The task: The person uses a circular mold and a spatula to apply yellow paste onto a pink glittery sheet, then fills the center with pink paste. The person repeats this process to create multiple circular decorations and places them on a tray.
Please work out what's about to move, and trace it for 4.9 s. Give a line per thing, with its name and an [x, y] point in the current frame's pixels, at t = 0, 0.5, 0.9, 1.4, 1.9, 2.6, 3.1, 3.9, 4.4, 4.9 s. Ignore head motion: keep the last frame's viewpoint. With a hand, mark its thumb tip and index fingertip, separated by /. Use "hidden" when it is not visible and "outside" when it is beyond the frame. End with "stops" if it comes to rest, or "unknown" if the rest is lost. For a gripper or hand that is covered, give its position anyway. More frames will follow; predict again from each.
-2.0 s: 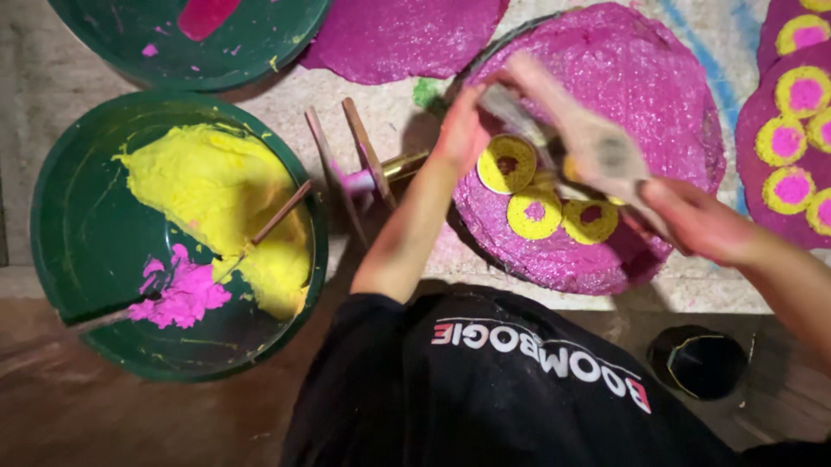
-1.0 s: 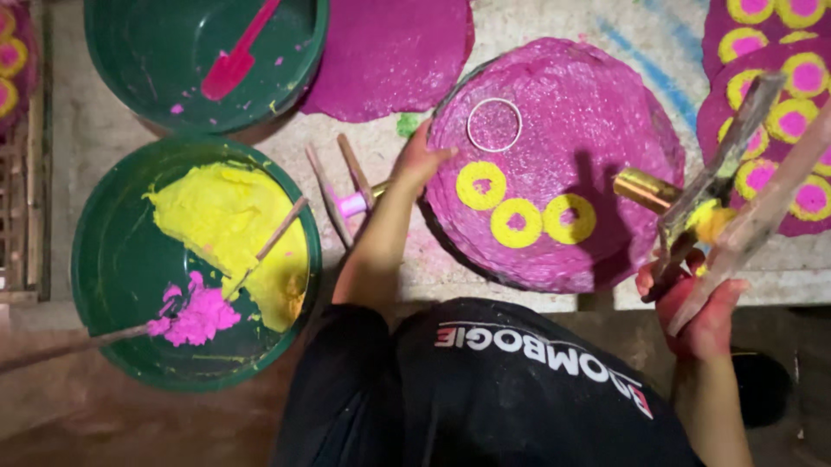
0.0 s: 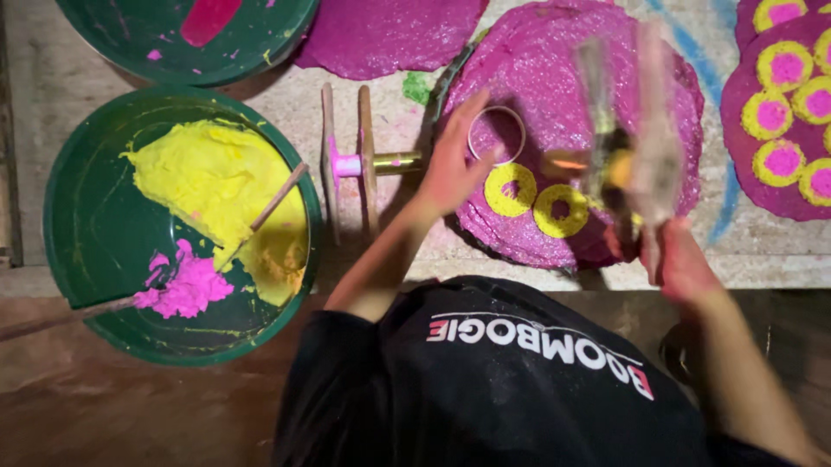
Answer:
wooden-handled press barrel with brass nozzle for yellow paste: [600, 162] [504, 129] [517, 127] [497, 134] [634, 111] [684, 165] [715, 167] [473, 456] outside [161, 392]
wooden-handled plunger coated in yellow paste: [653, 162] [532, 104] [545, 104] [515, 116] [686, 96] [724, 182] [765, 175] [528, 448] [323, 337] [108, 336]
white ring mold: [496, 136] [496, 136] [496, 136] [496, 136] [497, 141] [493, 143] [528, 89] [523, 77] stops
wooden-handled spatula with yellow paste: [266, 213] [266, 213] [266, 213] [266, 213] [266, 213] [266, 213] [266, 213] [266, 213] [266, 213] [257, 229]
left hand: [496, 139]/[490, 91] [392, 21]/[424, 46] [426, 32]/[444, 55] [403, 38]/[423, 63] [482, 130]/[501, 110] [478, 173]/[500, 106] [522, 131]/[542, 31] [483, 406]/[462, 383] outside [191, 357]/[135, 369]
right hand: [657, 208]/[617, 213] [565, 126]/[577, 165] [574, 123]/[594, 147] [546, 132]/[556, 151] [719, 136]/[666, 168] [746, 230]/[675, 211] [763, 234]/[692, 216] [566, 455]/[558, 386] [360, 280]/[325, 284] [240, 250]/[201, 236]

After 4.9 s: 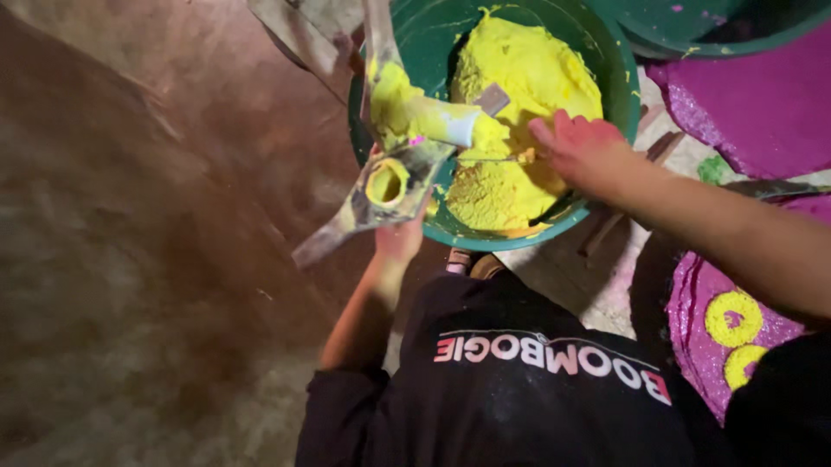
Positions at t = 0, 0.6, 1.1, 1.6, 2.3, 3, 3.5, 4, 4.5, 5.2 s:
wooden-handled press barrel with brass nozzle for yellow paste: [387, 185] [407, 194] [419, 173] [497, 193] [518, 191] [509, 203] [473, 147] [475, 130] [560, 216] [711, 369]
wooden-handled plunger coated in yellow paste: [415, 114] [432, 126] [442, 105] [575, 116] [599, 140] [589, 151] [533, 65] [517, 63] [688, 149] [740, 430]
wooden-handled spatula with yellow paste: [526, 156] [543, 158] [557, 202] [633, 198] [607, 208] [576, 221] [549, 203] [550, 192] [548, 181] [545, 166]
left hand: [430, 186]/[397, 153] [437, 162]/[409, 132] [452, 156]/[433, 130] [533, 206]/[535, 166] [544, 212]/[556, 162] [526, 222]/[553, 168] [507, 137]/[508, 96] [498, 143]/[501, 97] [575, 252]/[596, 234] [700, 411]/[740, 399]
right hand: [553, 160]/[542, 123] [566, 154]/[534, 152] [611, 206]/[550, 189] [695, 209]/[668, 192] [662, 241]/[648, 220] [608, 240]/[605, 224] [565, 226]/[566, 187] [569, 211]/[562, 179] [716, 184]/[753, 100] [758, 452]/[799, 444]

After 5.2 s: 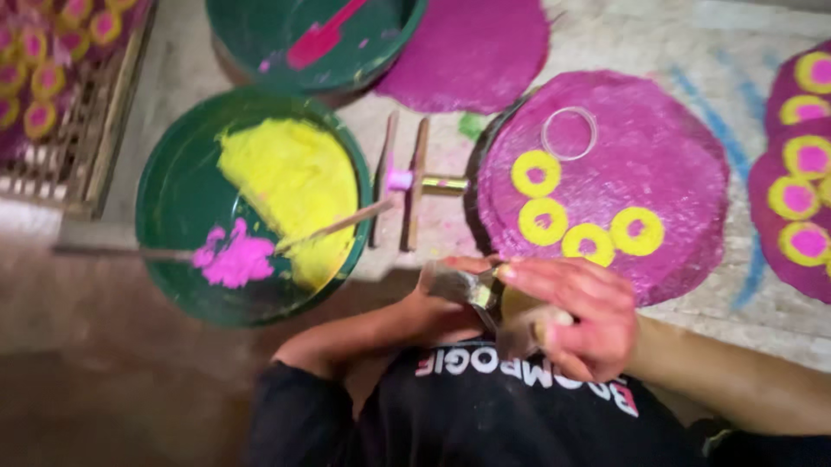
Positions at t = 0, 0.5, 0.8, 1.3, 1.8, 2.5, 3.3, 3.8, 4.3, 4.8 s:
wooden-handled press barrel with brass nozzle for yellow paste: [478, 292] [592, 201] [674, 213] [643, 177] [564, 189] [520, 151] [510, 140] [554, 127] [637, 148] [724, 212]
wooden-handled plunger coated in yellow paste: [526, 324] [645, 231] [722, 254] [694, 231] [621, 211] [560, 137] [543, 134] [588, 129] [693, 169] [773, 250]
white ring mold: [569, 134] [569, 134] [569, 134] [569, 134] [569, 134] [569, 134] [569, 134] [569, 134] [512, 160] [582, 169]
round glittery pink sheet stack: [602, 188] [602, 188] [567, 183] [577, 169] [579, 158] stops
left hand: [517, 322]/[532, 290] [543, 146]/[559, 110] [501, 115]/[487, 112] [473, 190]/[452, 152] [506, 166]/[517, 127] [453, 50]/[478, 46] [463, 42]/[474, 48] [496, 54]/[527, 52] [503, 200]/[524, 134] [563, 204]/[597, 142]
right hand: [526, 342]/[534, 317] [600, 307]/[598, 261] [635, 304]/[664, 263] [606, 280]/[629, 237] [608, 275]/[577, 250] [600, 171]/[586, 215] [568, 168]/[559, 194] [618, 158]/[627, 161] [710, 214]/[649, 199] [783, 304]/[713, 272]

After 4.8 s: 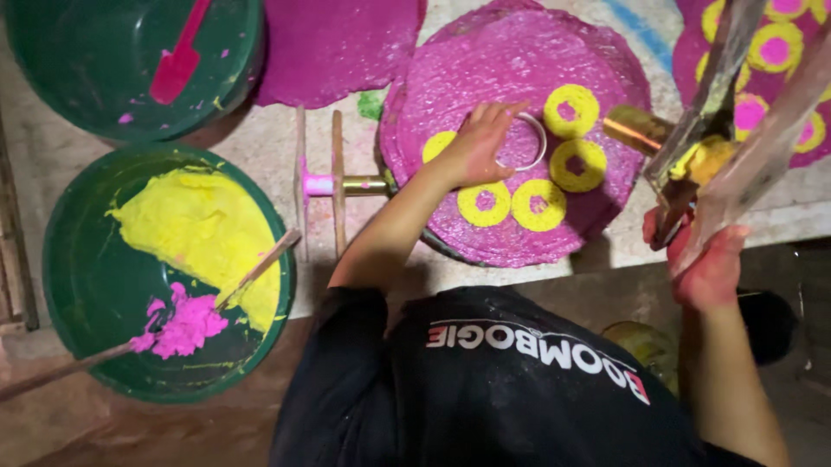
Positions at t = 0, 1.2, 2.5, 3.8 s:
wooden-handled press barrel with brass nozzle for yellow paste: [675, 145] [508, 141] [688, 159] [305, 445]
wooden-handled plunger coated in yellow paste: [734, 175] [533, 125] [743, 157] [415, 454]
white ring mold: [518, 141] [503, 153] [513, 140] [489, 108]
left hand: [512, 174]/[525, 99] [427, 68]/[438, 83] [509, 178]/[508, 92] [302, 435]/[320, 406]
right hand: [755, 238]/[680, 207] [563, 142]/[580, 160] [768, 210]/[680, 215] [453, 450]/[447, 392]

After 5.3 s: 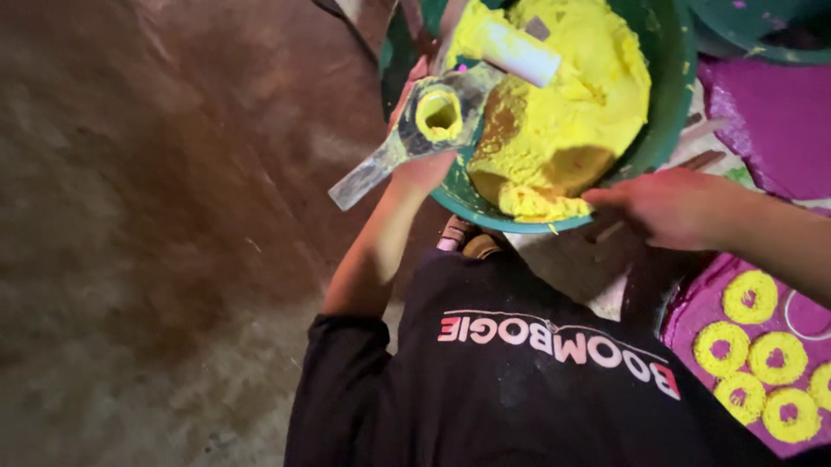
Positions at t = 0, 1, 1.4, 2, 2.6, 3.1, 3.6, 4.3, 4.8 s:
wooden-handled press barrel with brass nozzle for yellow paste: [438, 117] [533, 149] [528, 140] [537, 153] [536, 167] [526, 100] [492, 67] [654, 275] [747, 337]
wooden-handled plunger coated in yellow paste: [491, 42] [612, 101] [608, 87] [624, 107] [629, 116] [587, 30] outside outside [798, 405]
wooden-handled spatula with yellow paste: [582, 202] [718, 218] [709, 202] [692, 209] [627, 187] [600, 205] [575, 205] [532, 151] [532, 151]
left hand: [451, 103]/[433, 58] [559, 177]/[588, 119] [559, 159]/[578, 115] [553, 171]/[583, 119] [554, 174]/[579, 114] [544, 110]/[537, 46] [520, 88]/outside [649, 331]/[695, 290] [683, 371]/[742, 366]
right hand: [647, 225]/[578, 192] [785, 262]/[773, 238] [765, 251]/[749, 224] [718, 247]/[709, 211] [648, 224]/[637, 193] [605, 223]/[603, 188] [576, 220]/[568, 192] outside/[768, 351] [824, 463]/outside

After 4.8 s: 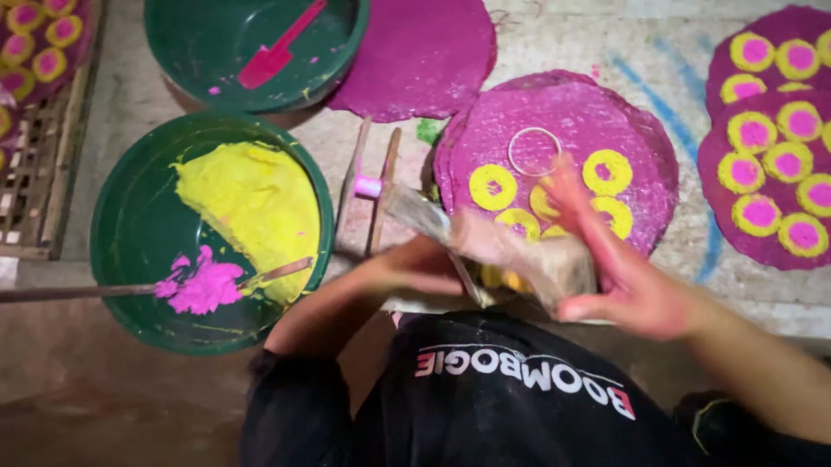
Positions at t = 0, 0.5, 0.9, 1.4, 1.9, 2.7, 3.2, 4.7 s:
wooden-handled press barrel with brass nozzle for yellow paste: [474, 253] [595, 212] [604, 204] [600, 218] [509, 220] [491, 198] [488, 203] [645, 237]
wooden-handled plunger coated in yellow paste: [543, 262] [660, 255] [663, 244] [658, 258] [576, 235] [538, 185] [527, 192] [709, 267]
white ring mold: [535, 152] [535, 152] [535, 152] [479, 187] [460, 191] [460, 191] [460, 191] [491, 185]
round glittery pink sheet stack: [558, 182] [545, 192] [530, 188] stops
left hand: [487, 304]/[511, 260] [457, 142]/[454, 133] [446, 223]/[416, 196] [468, 210]/[472, 198] [454, 170]/[471, 142] [427, 115]/[441, 108] [430, 120]/[444, 117] [490, 224]/[497, 155]
right hand: [563, 305]/[546, 199] [609, 319]/[620, 262] [607, 309]/[599, 248] [598, 321]/[596, 257] [585, 293]/[539, 271] [585, 213]/[568, 256] [561, 215]/[561, 252] [734, 309]/[638, 292]

